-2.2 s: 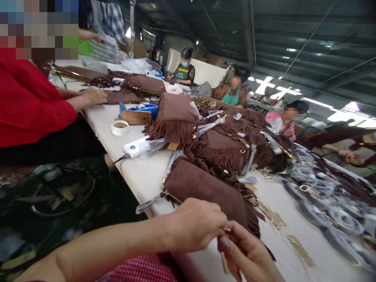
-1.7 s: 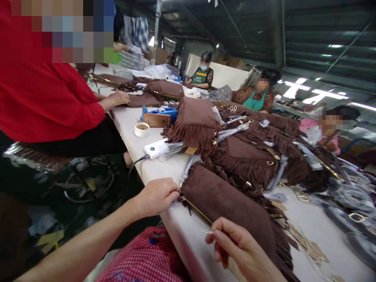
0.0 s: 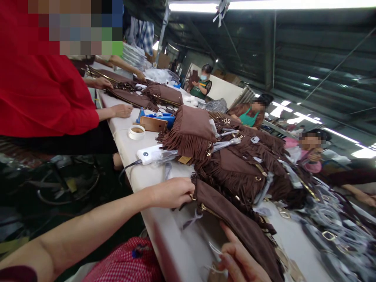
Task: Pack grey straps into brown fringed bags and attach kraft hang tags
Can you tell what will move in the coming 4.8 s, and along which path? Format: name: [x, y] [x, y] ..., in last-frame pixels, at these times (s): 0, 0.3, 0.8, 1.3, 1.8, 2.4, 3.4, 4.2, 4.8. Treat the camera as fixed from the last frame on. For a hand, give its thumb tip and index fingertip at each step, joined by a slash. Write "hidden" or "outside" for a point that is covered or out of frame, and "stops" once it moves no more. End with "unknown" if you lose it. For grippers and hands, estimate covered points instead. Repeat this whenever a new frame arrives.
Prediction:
brown fringed suede bag: [236, 225] [230, 217] [241, 219] stops
left hand: [191, 198]/[191, 202] [188, 200]/[193, 206] [196, 207]/[198, 203] [198, 201]/[196, 203] [193, 197]/[185, 204] [182, 202]/[180, 205] [174, 194]/[179, 197] [180, 189]/[185, 195] [181, 190]/[185, 194]

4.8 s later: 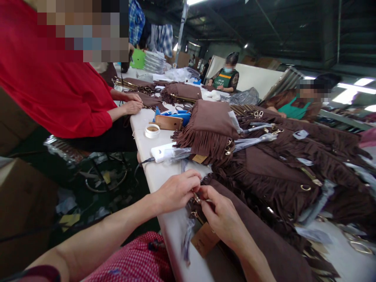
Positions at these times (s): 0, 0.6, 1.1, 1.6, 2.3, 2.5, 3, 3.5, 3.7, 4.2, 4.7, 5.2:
brown fringed suede bag: [258, 233] [258, 233] [258, 233] [258, 233] [258, 233] [258, 233] [258, 233] [258, 233] [258, 233] [258, 233] [258, 233] [251, 230]
kraft hang tag with string: [205, 240] [205, 239] [205, 238] [206, 238] [202, 234] [202, 235] [201, 234] [199, 233] [190, 218] [196, 197] [171, 195] [147, 194]
left hand: [191, 191]/[195, 196] [186, 190]/[190, 197] [190, 199]/[196, 201] [189, 197]/[190, 204] [189, 190]/[184, 196] [195, 189]/[191, 194] [195, 192]/[196, 199] [192, 199]/[191, 200] [189, 194]/[188, 192] [183, 191]/[182, 190] [179, 184]/[185, 186] [148, 180]/[152, 177]
right hand: [205, 202]/[194, 195] [200, 196]/[197, 203] [201, 196]/[197, 202] [200, 195]/[197, 201] [195, 198]/[189, 200] [194, 197]/[189, 202] [199, 194]/[199, 208] [199, 197]/[197, 204] [208, 224]/[200, 223] [200, 197]/[198, 207] [197, 198]/[193, 204] [200, 224]/[193, 206]

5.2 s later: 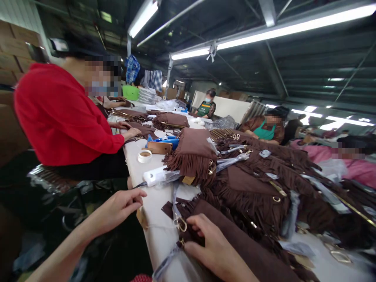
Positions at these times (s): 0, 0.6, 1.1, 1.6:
brown fringed suede bag: [238, 244] [206, 210] [203, 171] [201, 150]
left hand: [143, 203]/[147, 200] [165, 181]/[170, 182] [168, 189]/[172, 189] unknown
right hand: [193, 247]/[186, 228] [244, 184]/[235, 172] unknown

